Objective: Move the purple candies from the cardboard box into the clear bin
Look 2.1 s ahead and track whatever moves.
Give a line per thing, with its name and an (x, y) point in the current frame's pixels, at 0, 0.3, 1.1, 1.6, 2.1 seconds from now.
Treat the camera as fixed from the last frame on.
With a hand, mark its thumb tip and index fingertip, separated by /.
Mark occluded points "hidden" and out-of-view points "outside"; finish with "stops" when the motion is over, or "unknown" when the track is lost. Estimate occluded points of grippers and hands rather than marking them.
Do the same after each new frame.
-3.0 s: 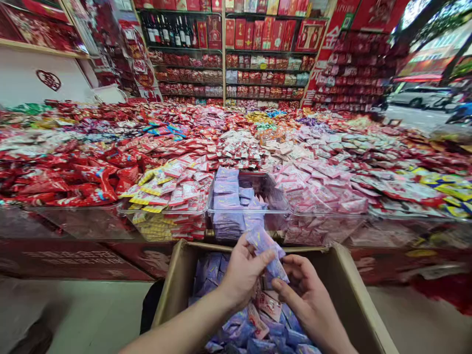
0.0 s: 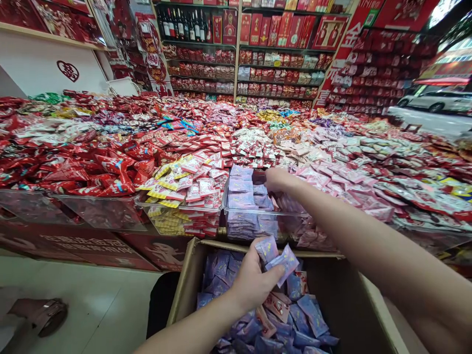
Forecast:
pink and red candy packet: hidden hidden hidden (291, 279) (294, 262)
left hand: (288, 268)/(276, 244) (289, 261)/(275, 243) (254, 313)/(261, 300) (296, 303)/(291, 280) (296, 275)/(290, 255)
right hand: (264, 187)/(265, 185) (297, 232)/(290, 228) (294, 294)/(288, 291) (294, 283)/(289, 274) (299, 272)/(298, 252)

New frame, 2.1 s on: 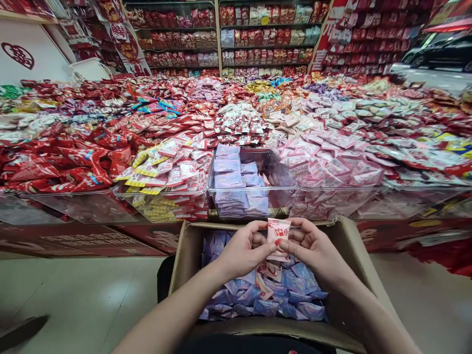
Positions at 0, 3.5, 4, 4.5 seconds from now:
left hand: (279, 246)/(275, 229) (265, 291)/(265, 282) (270, 301)/(264, 278) (267, 300)/(262, 281)
right hand: (282, 243)/(283, 225) (245, 179)/(247, 176) unknown

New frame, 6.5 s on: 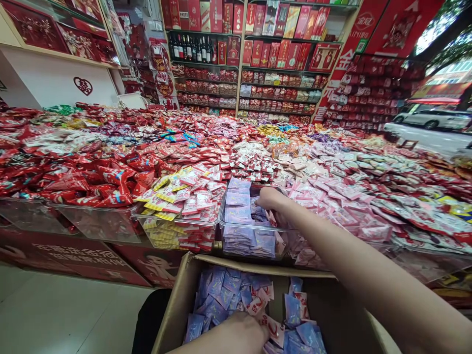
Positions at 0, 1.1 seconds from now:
left hand: outside/(263, 346) (242, 353)/(254, 334)

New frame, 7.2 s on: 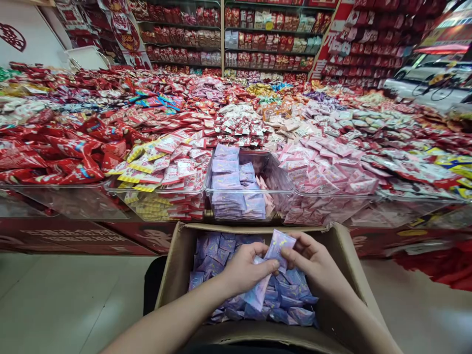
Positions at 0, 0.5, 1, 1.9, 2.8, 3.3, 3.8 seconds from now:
purple candy packet: (280, 249) (287, 182) hidden hidden hidden hidden hidden
bunch of purple candy packets: (257, 288) (260, 285) (256, 283) (258, 246) (250, 270) (246, 264) (246, 267)
left hand: (281, 264)/(282, 262) (279, 257)/(277, 253) (274, 259)/(275, 258) (268, 240)/(263, 225) (272, 251)/(273, 251) (265, 235)/(265, 240) (264, 239)/(265, 245)
right hand: (284, 247)/(283, 245) (295, 191)/(296, 167) (256, 184)/(250, 185) (261, 261)/(269, 267) (272, 269)/(271, 267) (279, 190)/(271, 189) (262, 187)/(260, 189)

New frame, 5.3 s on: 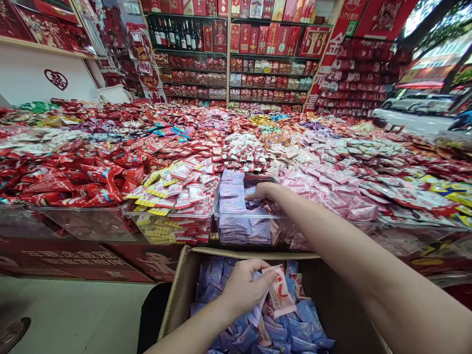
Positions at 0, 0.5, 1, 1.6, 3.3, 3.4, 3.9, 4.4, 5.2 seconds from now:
bunch of purple candy packets: (258, 303) (257, 305) (257, 307) (257, 293) (254, 283) (254, 283) (254, 285) (255, 287) (257, 290)
purple candy packet: (251, 193) hidden hidden (263, 185) hidden hidden hidden hidden hidden
left hand: (275, 272)/(277, 277) (276, 275)/(277, 279) (276, 275)/(278, 281) (271, 264)/(271, 270) (264, 256)/(268, 251) (264, 256)/(268, 250) (264, 260)/(269, 255) (266, 261)/(271, 256) (269, 265)/(272, 262)

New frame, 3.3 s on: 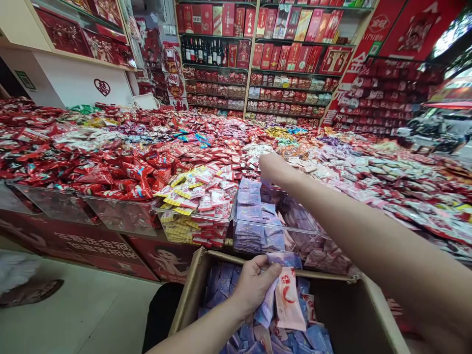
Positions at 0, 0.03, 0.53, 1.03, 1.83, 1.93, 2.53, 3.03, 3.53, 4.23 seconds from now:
bunch of purple candy packets: (270, 291) (270, 290) (270, 293) (270, 295) (272, 298) (271, 297) (271, 286) (266, 279) (272, 287) (278, 290)
pink and red candy packet: (288, 299) (288, 298) (289, 301) (290, 304) (292, 308) (291, 306) (288, 299) (295, 280) (299, 289) (295, 306)
left hand: (282, 265)/(285, 261) (282, 265)/(285, 261) (282, 269)/(286, 265) (284, 270)/(287, 267) (287, 275)/(289, 273) (285, 272)/(288, 270) (285, 265)/(288, 261) (273, 253)/(273, 255) (281, 258)/(283, 260) (286, 269)/(284, 263)

